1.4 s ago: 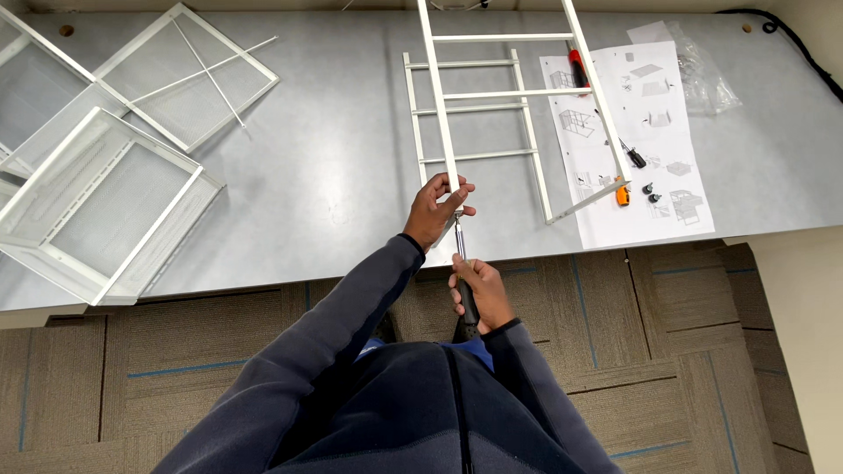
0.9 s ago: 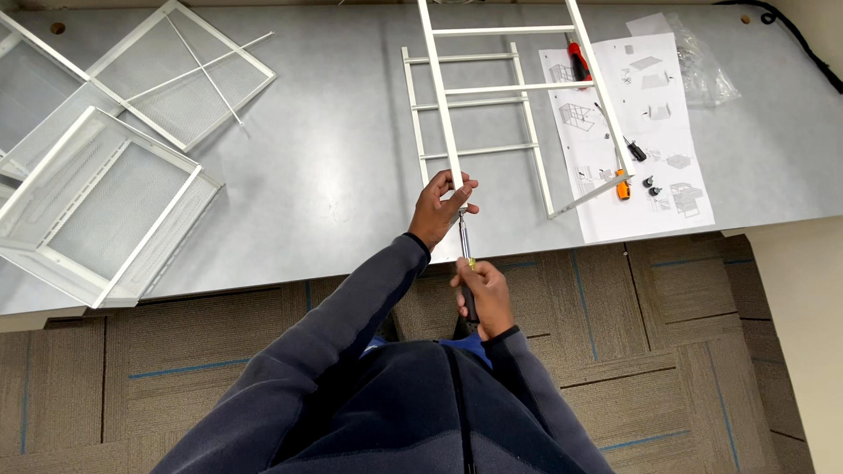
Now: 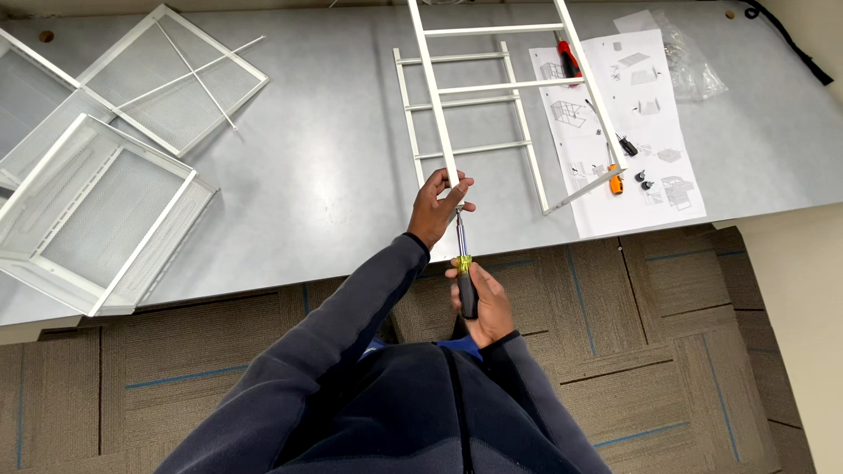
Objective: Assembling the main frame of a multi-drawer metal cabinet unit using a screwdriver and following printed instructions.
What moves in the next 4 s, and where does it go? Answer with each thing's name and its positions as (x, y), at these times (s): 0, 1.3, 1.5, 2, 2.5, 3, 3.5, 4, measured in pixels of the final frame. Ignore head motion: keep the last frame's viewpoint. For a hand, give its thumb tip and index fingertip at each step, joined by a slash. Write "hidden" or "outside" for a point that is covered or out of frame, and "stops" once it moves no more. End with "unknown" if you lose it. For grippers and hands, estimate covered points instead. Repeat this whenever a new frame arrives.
right hand: (471, 264)/(454, 263) (488, 270)/(460, 278) (487, 274)/(474, 280) (481, 278)/(461, 289) (490, 278)/(462, 289) (479, 284)/(473, 292) (494, 277)/(470, 290) (457, 290)/(478, 277)

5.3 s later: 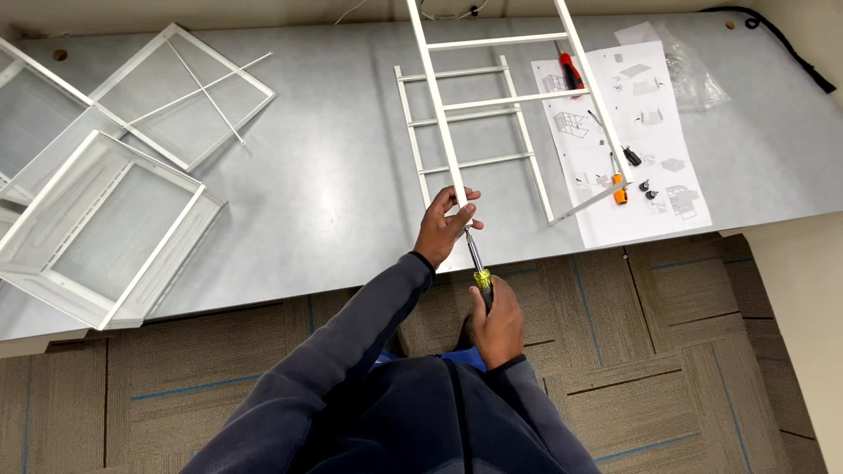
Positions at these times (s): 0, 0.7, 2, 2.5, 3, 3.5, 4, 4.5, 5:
black and yellow-green screwdriver: (482, 279) (476, 281) (472, 286) (475, 281) (474, 282) (478, 291) (472, 294) (475, 292) (477, 287)
right hand: (476, 287)/(494, 275) (474, 287)/(465, 289) (483, 270)/(465, 296) (466, 280)/(473, 295) (463, 280)/(473, 274) (485, 268)/(471, 287) (477, 265)/(463, 286) (472, 263)/(462, 279) (474, 251)/(466, 280)

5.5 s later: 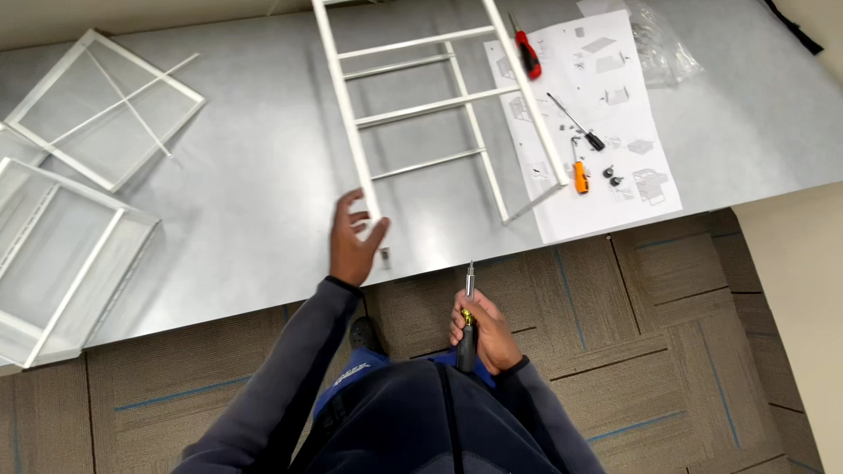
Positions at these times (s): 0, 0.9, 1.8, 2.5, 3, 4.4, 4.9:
black and yellow-green screwdriver: (468, 319) (598, 179) (571, 163) (583, 165) (581, 215) (580, 223) (574, 230)
left hand: (386, 221)/(359, 192) (413, 252)/(397, 233) (475, 275)/(472, 259) (499, 285)/(498, 276) (548, 251)/(548, 241) (568, 213)/(563, 206) (544, 219)/(545, 214)
right hand: (461, 296)/(455, 305) (589, 182)/(591, 179) (571, 168)/(576, 165) (579, 171)/(582, 163) (566, 216)/(565, 216) (564, 214)/(558, 215) (583, 227)/(554, 211)

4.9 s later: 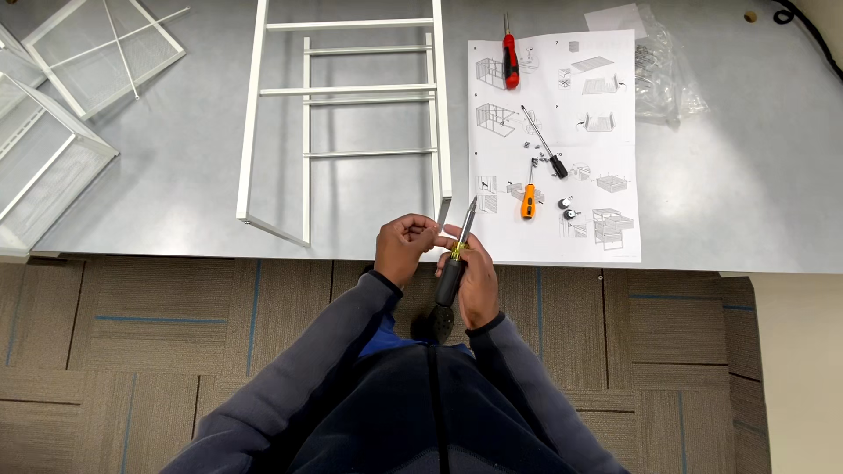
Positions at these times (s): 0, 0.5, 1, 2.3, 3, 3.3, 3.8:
small metal screw: (436, 233) (448, 208) (447, 208) (452, 195) hidden hidden hidden
left hand: (434, 233)/(438, 229) (449, 211)/(451, 208) (451, 210)/(453, 209) (449, 193)/(449, 195) (467, 152)/(465, 148) (471, 148)/(464, 151) (474, 151)/(465, 154)
right hand: (461, 250)/(446, 227) (461, 265)/(458, 245) (458, 262)/(449, 256) (457, 248)/(446, 245) (468, 236)/(465, 241) (462, 239)/(466, 246) (465, 249)/(464, 249)

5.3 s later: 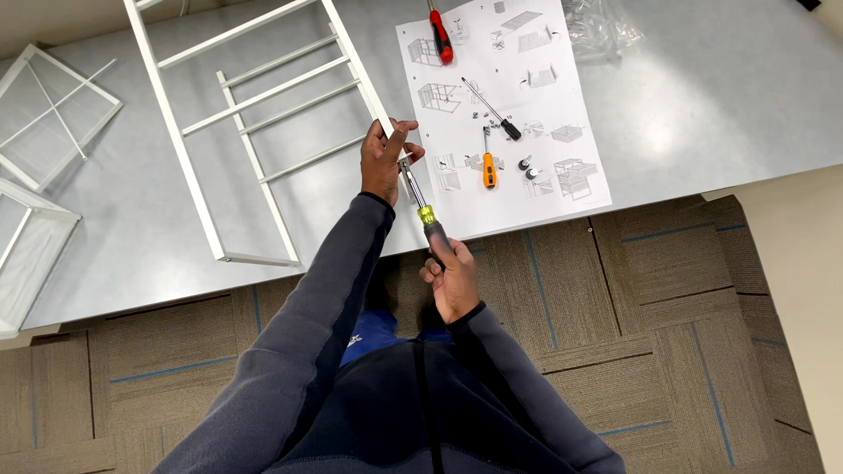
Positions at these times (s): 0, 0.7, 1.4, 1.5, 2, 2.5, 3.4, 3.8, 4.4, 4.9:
right hand: (436, 233)/(435, 241) (448, 230)/(421, 249) (447, 225)/(420, 245) (423, 237)/(433, 242) (443, 223)/(415, 234) (412, 239)/(438, 216) (422, 224)/(428, 218) (434, 218)/(419, 208) (418, 218)/(430, 209) (416, 213)/(422, 212)

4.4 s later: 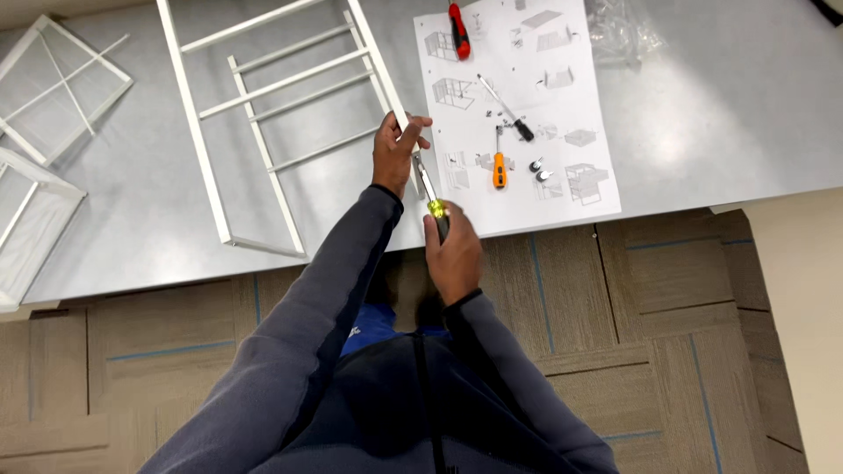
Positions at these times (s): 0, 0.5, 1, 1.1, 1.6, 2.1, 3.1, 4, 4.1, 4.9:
black and yellow-green screwdriver: (436, 211) (436, 207) (430, 210) (428, 207) (425, 201) (430, 211) (410, 181) (252, 267) (252, 281) (413, 187)
white metal cabinet frame: (291, 90) (287, 86) (284, 88) (284, 87) (277, 86) (277, 87) (261, 111) (265, 126) (260, 133) (305, 134)
left hand: (419, 119)/(413, 123) (421, 116)/(415, 122) (417, 119)/(411, 125) (414, 118)/(407, 124) (413, 116)/(408, 123) (414, 118)/(409, 124) (317, 294)/(323, 292) (295, 264)/(318, 273) (297, 268)/(325, 276) (261, 240)/(277, 251)
right hand: (430, 213)/(442, 204) (428, 208)/(433, 207) (422, 212)/(425, 213) (436, 199)/(411, 210) (419, 200)/(424, 206) (431, 191)/(414, 203) (382, 178)/(396, 196) (239, 274)/(231, 271) (239, 284)/(221, 260) (379, 194)/(375, 136)

